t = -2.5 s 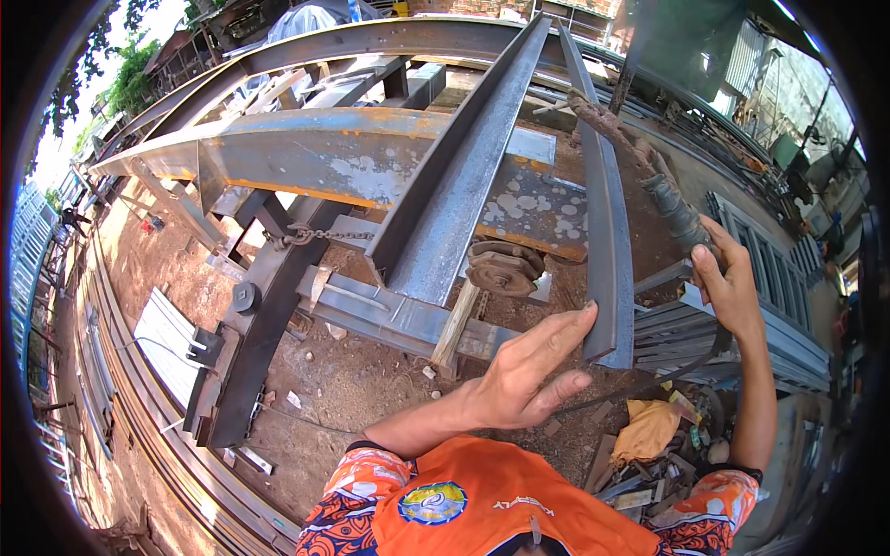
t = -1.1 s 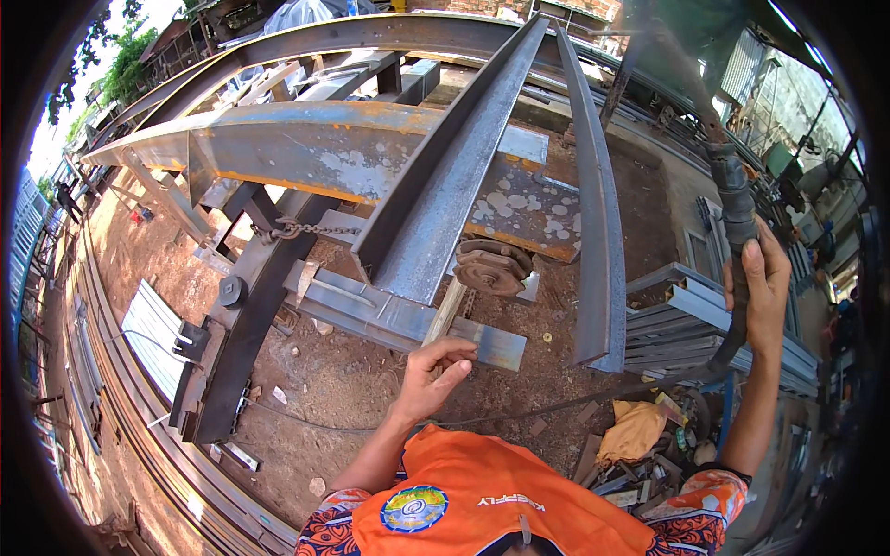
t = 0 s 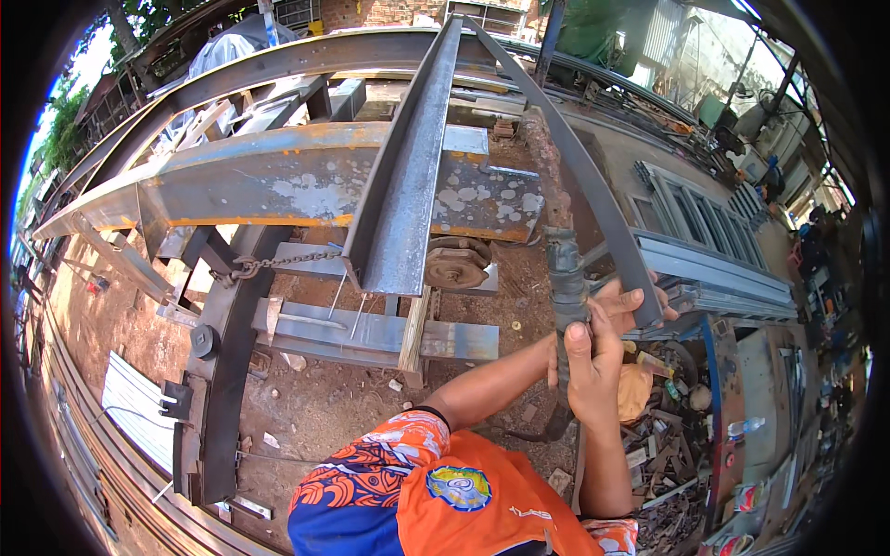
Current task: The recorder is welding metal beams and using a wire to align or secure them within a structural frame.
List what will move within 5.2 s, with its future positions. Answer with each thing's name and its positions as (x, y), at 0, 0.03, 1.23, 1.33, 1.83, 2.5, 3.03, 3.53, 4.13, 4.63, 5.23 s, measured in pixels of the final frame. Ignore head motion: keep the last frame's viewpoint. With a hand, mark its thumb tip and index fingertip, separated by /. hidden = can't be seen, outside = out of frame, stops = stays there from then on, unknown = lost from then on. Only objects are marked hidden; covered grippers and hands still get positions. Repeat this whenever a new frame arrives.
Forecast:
welding electrode holder with taped handle and cable: (562, 250) (557, 246) (542, 223) (549, 220) (547, 208) (540, 218) (539, 217) (547, 213) (528, 232) (567, 227) (727, 360)
long narrow steel angle bar: (577, 160) (576, 159) (533, 138) (511, 99) (506, 95) (523, 136) (526, 138) (534, 146) (534, 159) (535, 153) (541, 170)
left hand: (637, 291)/(656, 275) (635, 292)/(654, 276) (580, 323)/(595, 302) (579, 311)/(595, 300) (572, 315)/(588, 313) (570, 325)/(585, 314) (566, 312)/(586, 311) (564, 318)/(572, 326) (564, 315)/(582, 302) (559, 314)/(577, 304) (560, 316)/(587, 302)
right hand: (575, 325)/(572, 303) (570, 320)/(569, 298) (554, 292)/(569, 274) (561, 289)/(574, 271) (567, 270)/(574, 258) (561, 287)/(564, 275) (562, 282)/(565, 265) (576, 267)/(565, 262) (538, 294)/(555, 273) (575, 298)/(579, 276) (708, 397)/(696, 389)

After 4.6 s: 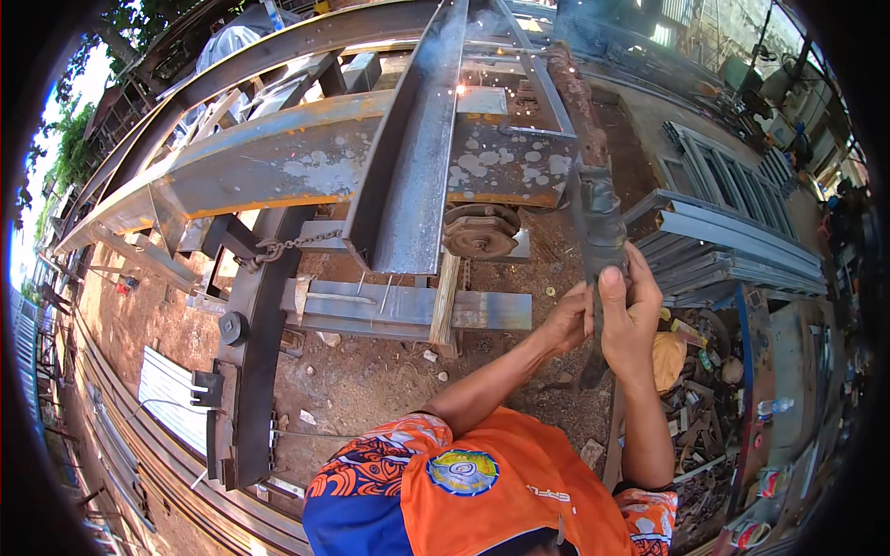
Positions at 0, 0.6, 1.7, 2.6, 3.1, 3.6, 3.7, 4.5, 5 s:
welding electrode holder with taped handle and cable: (598, 190) (765, 339) (690, 373) (713, 254) (683, 174) (660, 119) (652, 111) (561, 27) (588, 42)
long narrow steel angle bar: (559, 111) (576, 130) (513, 111) (511, 101) (558, 74) (510, 48) (510, 44) (512, 30) (510, 80)
left hand: (593, 284)/(612, 272) (594, 287)/(621, 270) (501, 296)/(496, 287) (501, 280)/(477, 262) (540, 131)/(525, 120) (491, 43)/(483, 48) (492, 46)/(489, 51) (496, 47)/(490, 52) (498, 50)/(497, 52)
right hand: (610, 269)/(614, 244) (744, 378)/(732, 368) (678, 402)/(670, 403) (712, 282)/(706, 282) (686, 196)/(676, 199) (662, 132)/(656, 136) (655, 124)/(650, 130) (575, 40)/(566, 43) (595, 54)/(585, 60)

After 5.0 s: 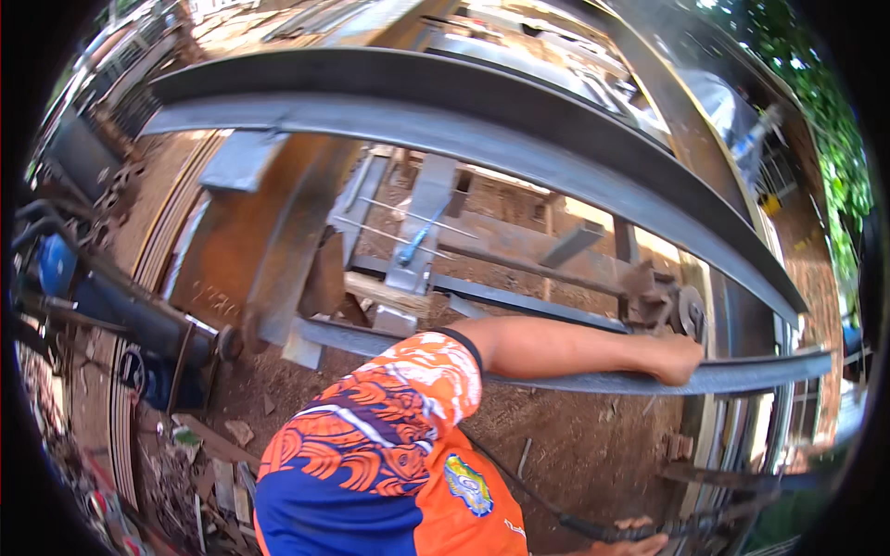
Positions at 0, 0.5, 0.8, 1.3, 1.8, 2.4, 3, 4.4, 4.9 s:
welding electrode holder with taped handle and cable: (688, 525) (597, 529) (610, 521) (594, 528) (616, 546) (654, 539) (775, 402) (757, 384) (760, 383)
long narrow steel angle bar: (598, 379) (585, 371) (647, 367) stops
left hand: (679, 368)/(676, 368) (686, 359)/(688, 342) (625, 439)/(631, 433) (763, 319)/(762, 317) (623, 487)/(621, 482) (413, 418)/(405, 422) (415, 414)/(397, 412) (416, 417)/(402, 413) (421, 416)/(405, 413)
right hand: (662, 536)/(658, 518) (583, 538)/(576, 516) (587, 535)/(583, 518) (568, 540)/(563, 524) outside/(586, 539) (711, 544)/(715, 516) (746, 450)/(760, 438) (727, 427)/(748, 420) (730, 428)/(749, 420)

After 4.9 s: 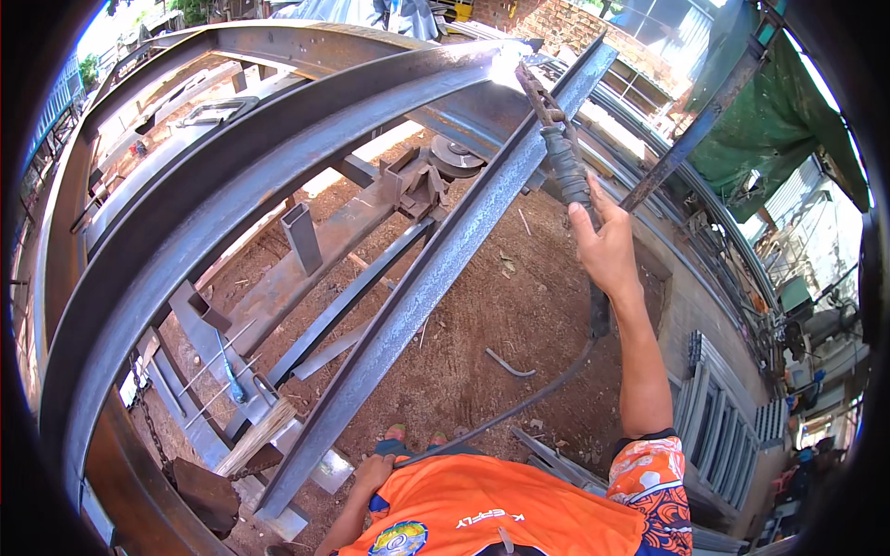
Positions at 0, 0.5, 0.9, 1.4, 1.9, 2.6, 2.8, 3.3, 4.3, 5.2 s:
welding electrode holder with taped handle and cable: (558, 143) (552, 153) (635, 214) (619, 345) (592, 391) (480, 515) (387, 545) outside (175, 516) (105, 491)
left hand: (390, 455)/(384, 463) (390, 454)/(385, 461) (375, 469)/(374, 472) (363, 486)/(362, 484) (363, 514)/(359, 518) outside outside outside (253, 555)/(259, 555) (167, 552)/(163, 548)
right hand: (575, 206)/(588, 177) (568, 210)/(585, 177) (628, 280)/(642, 249) (605, 380)/(607, 369) (578, 405)/(578, 399) (471, 549)/(469, 530) outside outside (201, 551)/(200, 544) (138, 544)/(130, 521)

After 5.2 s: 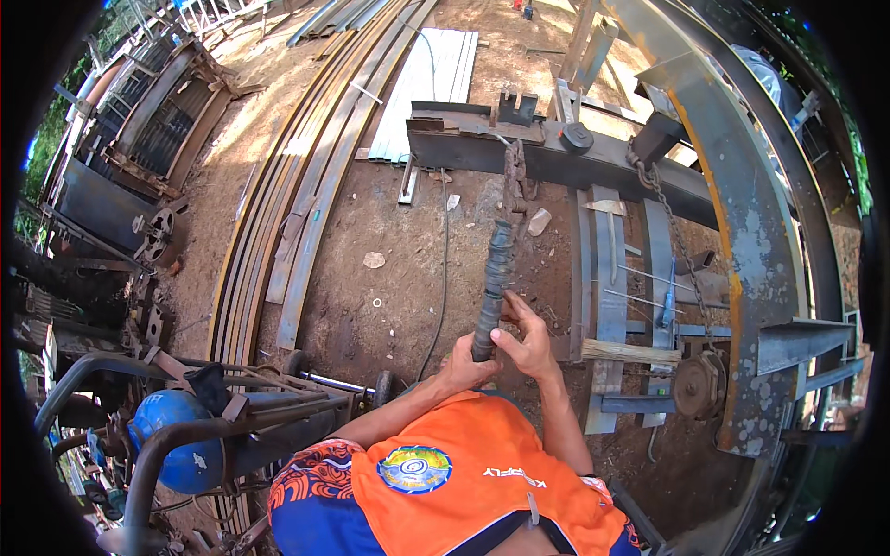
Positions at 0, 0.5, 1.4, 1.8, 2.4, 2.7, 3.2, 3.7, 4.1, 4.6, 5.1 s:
welding electrode holder with taped handle and cable: (501, 243) (559, 41) hidden hidden hidden hidden hidden hidden hidden hidden hidden
thin metal wire: hidden hidden hidden hidden hidden hidden (567, 292) (565, 299) (567, 323) (667, 300) (791, 296)
left hand: (501, 361)/(494, 352) (594, 166)/(577, 156) (557, 109)/(554, 107) (573, 226)/(577, 224) (502, 338)/(506, 341) (532, 326)/(533, 327) (568, 292)/(567, 286) (547, 288)/(548, 292) (554, 320)/(559, 313) (651, 202)/(641, 195) (833, 249)/(827, 236)
right hand: (495, 331)/(499, 298) (536, 372)/(534, 361) (546, 354)/(541, 353) (530, 368)/(526, 366) (532, 404)/(531, 400) (532, 417)/(532, 413) (542, 404)/(542, 398) (591, 377)/(592, 365) (576, 332)/(581, 321) (677, 394)/(662, 390) (713, 362)/(701, 359)

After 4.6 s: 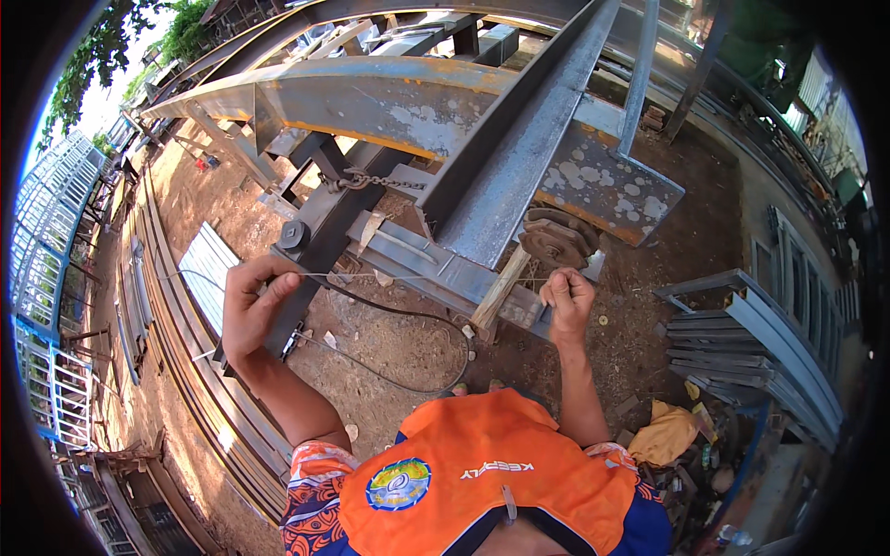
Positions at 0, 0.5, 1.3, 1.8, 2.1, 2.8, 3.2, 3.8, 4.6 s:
thin metal wire: (424, 277) (481, 114) (461, 273) (389, 262) (353, 265) (411, 208) (489, 130) (465, 145) (509, 152)
left hand: (304, 278)/(301, 279) (437, 26)/(427, 28) (336, 245)/(346, 252) (235, 216)/(245, 222) (197, 254)/(209, 258) (277, 204)/(294, 205) (399, 74)/(415, 88) (337, 93)/(379, 81) (525, 245)/(540, 254)
right hand: (550, 278)/(541, 288) (521, 244)/(515, 250) (561, 288)/(562, 296) (516, 305)/(516, 298) (476, 275)/(477, 273) (545, 240)/(544, 240) (611, 183)/(611, 192) (584, 132)/(584, 142) (548, 235)/(542, 240)

